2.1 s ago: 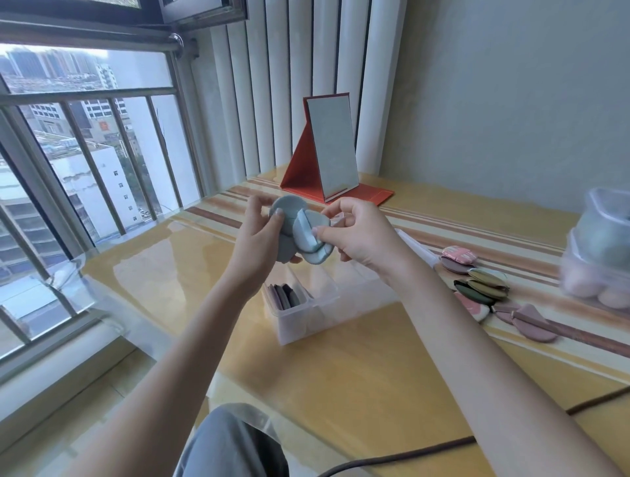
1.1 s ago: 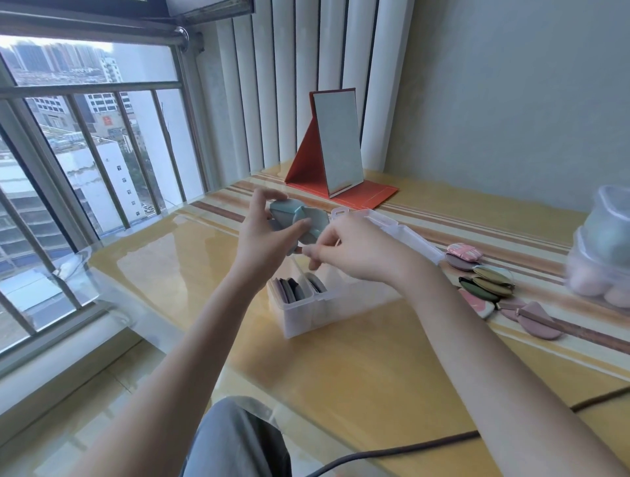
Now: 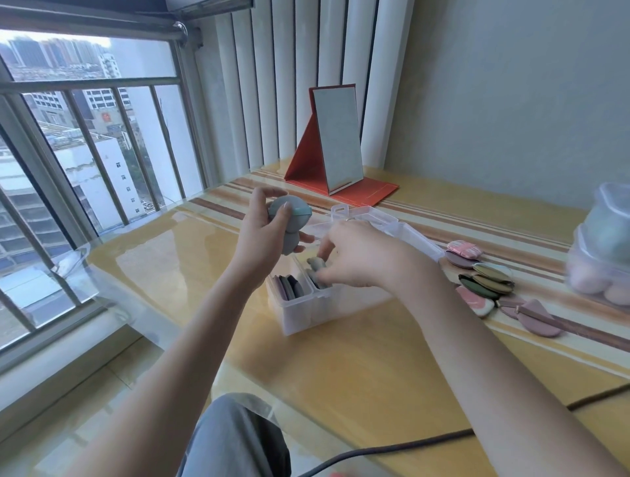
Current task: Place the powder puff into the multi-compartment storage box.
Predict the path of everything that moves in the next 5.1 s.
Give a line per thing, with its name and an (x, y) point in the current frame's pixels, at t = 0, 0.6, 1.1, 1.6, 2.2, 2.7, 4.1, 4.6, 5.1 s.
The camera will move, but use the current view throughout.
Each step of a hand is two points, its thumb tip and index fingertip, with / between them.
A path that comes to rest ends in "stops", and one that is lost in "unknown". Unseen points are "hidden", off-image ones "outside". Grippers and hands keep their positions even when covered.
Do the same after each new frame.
bunch of light blue powder puffs: (290, 219) (303, 221) (317, 231) (317, 242) (311, 267) (311, 268) stops
left hand: (287, 202)/(286, 196) (297, 211)/(300, 201) (314, 216)/(319, 210) (302, 211)/(311, 200) (301, 212)/(314, 205) (305, 214)/(315, 204) (307, 223)/(316, 221) (309, 225)/(316, 224) (305, 249)/(309, 248)
right hand: (313, 269)/(322, 266) (313, 260)/(330, 259) (321, 235)/(328, 247) (325, 243)/(330, 233) (326, 262)/(326, 256) (322, 245)/(317, 251) (316, 255)/(321, 235) (318, 249)/(325, 250) (301, 259)/(311, 241)

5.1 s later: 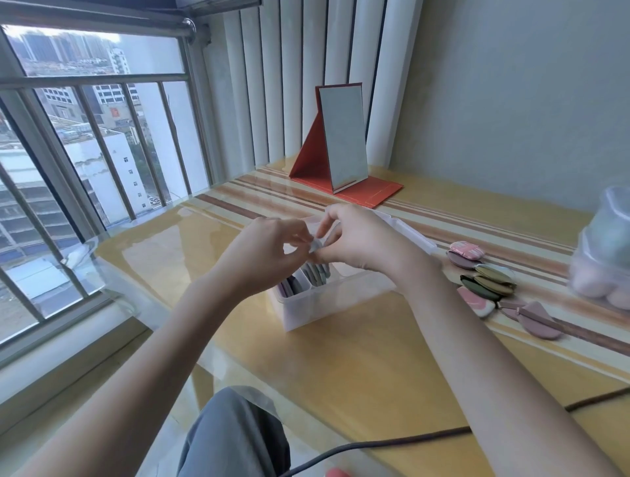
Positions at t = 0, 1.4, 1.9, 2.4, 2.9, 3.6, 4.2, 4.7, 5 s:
clear multi-compartment storage box: (345, 282) (345, 282) (345, 282) (341, 277) (327, 268) (314, 263) (314, 263) (314, 263) (322, 267)
bunch of olive-tan powder puffs: (495, 279) (495, 279) (495, 279) (495, 279) (498, 268) (501, 251) (461, 245) (394, 214) (338, 214)
left hand: (307, 246)/(311, 246) (302, 241)/(316, 252) (298, 240)/(311, 246) (355, 287)/(335, 232) (358, 271)/(356, 213) (466, 273)/(471, 259) (439, 232)/(461, 236) (394, 215)/(393, 189) (338, 220)/(340, 201)
right hand: (303, 257)/(313, 239) (338, 257)/(317, 270) (366, 247)/(315, 250) (361, 246)/(342, 247) (411, 226)/(393, 218) (481, 259)/(485, 235) (471, 258)/(450, 239) (402, 247)/(396, 219) (397, 242)/(387, 235)

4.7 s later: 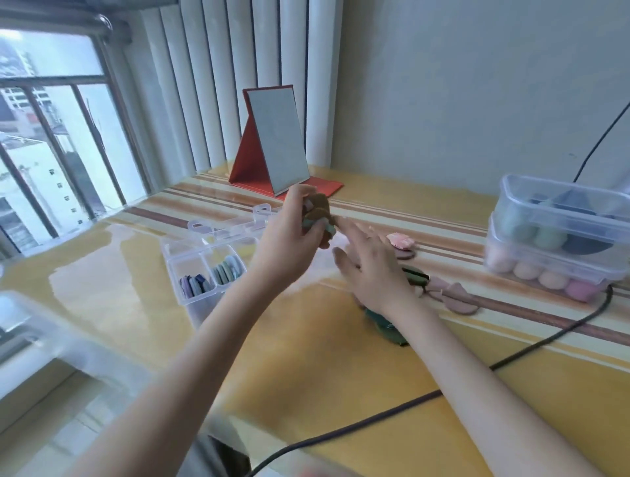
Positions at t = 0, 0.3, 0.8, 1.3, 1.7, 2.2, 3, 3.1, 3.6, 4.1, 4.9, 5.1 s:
clear multi-compartment storage box: (246, 268) (259, 272) (266, 274) stops
bunch of olive-tan powder puffs: (317, 214) (263, 219) (245, 224) (245, 222) (242, 222) (256, 226) (262, 267) stops
green powder puff with black strap: (414, 276) (414, 276) (414, 276) (414, 276) (414, 276) (414, 276) (414, 276) (412, 275) (403, 271) (399, 250) (267, 229) (272, 232)
pair of teal and dark green powder puffs: (386, 327) (386, 327) (386, 327) (386, 327) (386, 327) (386, 327) (386, 327) (386, 327) (403, 321) (378, 268) (256, 222) (259, 225)
left hand: (322, 215)/(318, 190) (268, 224)/(269, 205) (238, 197)/(253, 200) (234, 198)/(247, 201) (241, 209)/(253, 213) (247, 213)/(253, 228) (253, 228)/(258, 240) (257, 229)/(264, 241) (423, 338)/(417, 300) (368, 258)/(379, 258) (258, 199)/(261, 212) (263, 206)/(267, 216)
right hand: (334, 245)/(327, 218) (325, 241)/(320, 234) (253, 224)/(267, 213) (256, 220)/(269, 211) (249, 260)/(250, 256) (255, 223)/(254, 212) (260, 248)/(266, 267) (276, 225)/(268, 230) (391, 280)/(390, 265) (386, 232)/(387, 233) (275, 242)/(284, 254) (286, 240)/(283, 257)

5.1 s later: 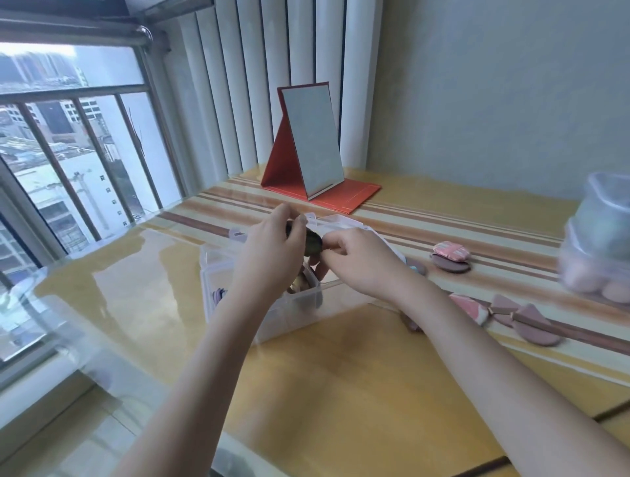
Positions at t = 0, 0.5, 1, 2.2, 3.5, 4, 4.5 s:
green powder puff with black strap: (310, 242) (328, 234) hidden (320, 272) stops
pair of teal and dark green powder puffs: (295, 234) (308, 242) (320, 251) (330, 243) (321, 240) (322, 275) (326, 268)
left hand: (300, 212)/(304, 223) (316, 215)/(310, 236) (312, 217)/(305, 228) (326, 204)/(321, 220) (318, 253)/(320, 223) (296, 237)/(313, 219) (300, 238)/(317, 236)
right hand: (324, 250)/(321, 270) (330, 211)/(325, 236) (307, 244)/(320, 253) (329, 217)/(342, 226) (320, 241)/(315, 223) (319, 259)/(310, 260) (324, 244)/(315, 261)

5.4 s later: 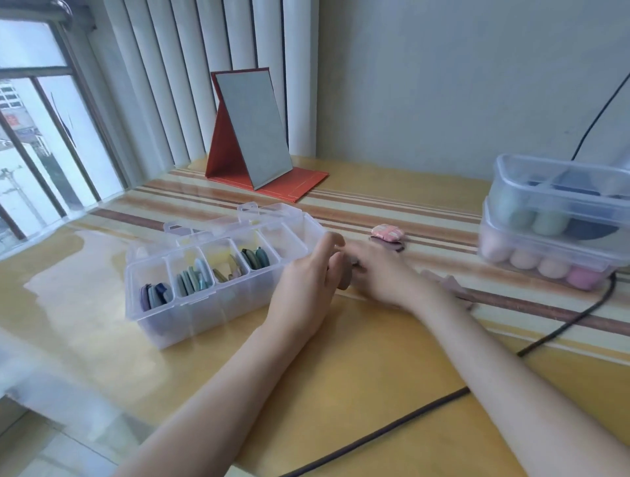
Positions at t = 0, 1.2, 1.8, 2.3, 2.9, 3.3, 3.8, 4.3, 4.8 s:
clear multi-compartment storage box: (228, 277) (228, 277) (228, 277) (228, 277) (228, 277) (241, 285) stops
brown powder puff: (344, 272) (347, 268) (344, 264) (339, 252) (326, 241) (260, 210) (253, 207) (260, 203) (267, 200)
taupe powder puff with blue strap: (355, 264) (337, 263) (334, 261) (336, 248) (326, 232) (260, 203) (247, 204) (247, 205) (245, 210)
mauve powder puff: (387, 244) hidden (372, 255) (356, 221) (332, 224) (263, 197) (249, 200) (248, 205) (245, 210)
pink patterned powder puff: (388, 233) (381, 233) (371, 240) (362, 250) stops
left hand: (337, 251)/(342, 248) (351, 274)/(341, 267) (349, 270)/(339, 262) (327, 239)/(346, 228) (329, 249)/(321, 203) (263, 219)/(262, 173) (236, 195)/(253, 194) (247, 208)/(259, 189) (241, 201)/(254, 193)
right hand: (344, 266)/(323, 259) (374, 229)/(371, 222) (355, 242)/(362, 236) (357, 210)/(358, 202) (331, 198)/(318, 203) (295, 214)/(307, 249) (262, 203)/(278, 200) (267, 198)/(266, 183) (274, 196)/(284, 192)

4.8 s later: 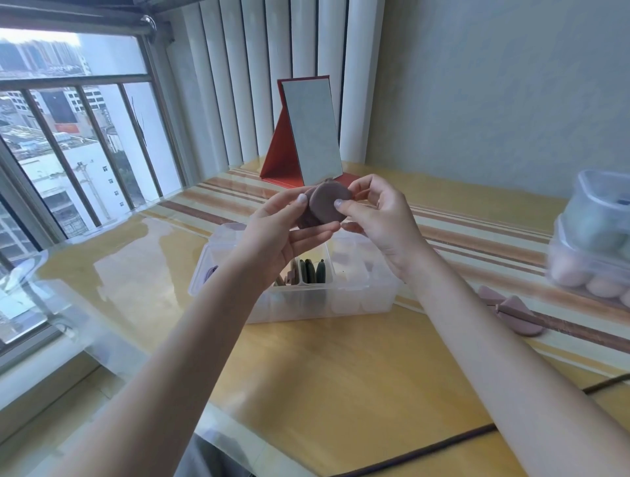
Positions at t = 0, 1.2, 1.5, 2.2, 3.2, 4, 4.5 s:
brown powder puff: (330, 202) (340, 271) stops
taupe powder puff with blue strap: (313, 209) (336, 223) (337, 224) (341, 215) (343, 265) (344, 273) (344, 273)
mauve powder puff: (309, 210) (332, 221) (333, 222) (334, 228) (303, 205) (341, 231) (348, 244)
left hand: (305, 201)/(317, 195) (322, 205)/(329, 210) (324, 205)/(330, 210) (329, 213)/(329, 218) (279, 199)/(291, 194) (330, 220)/(335, 214) (327, 226)/(340, 202)
right hand: (337, 199)/(347, 195) (338, 261)/(355, 277) (327, 265)/(350, 281) (335, 212)/(359, 203) (332, 245)/(340, 254) (339, 228)/(342, 218) (340, 241)/(350, 227)

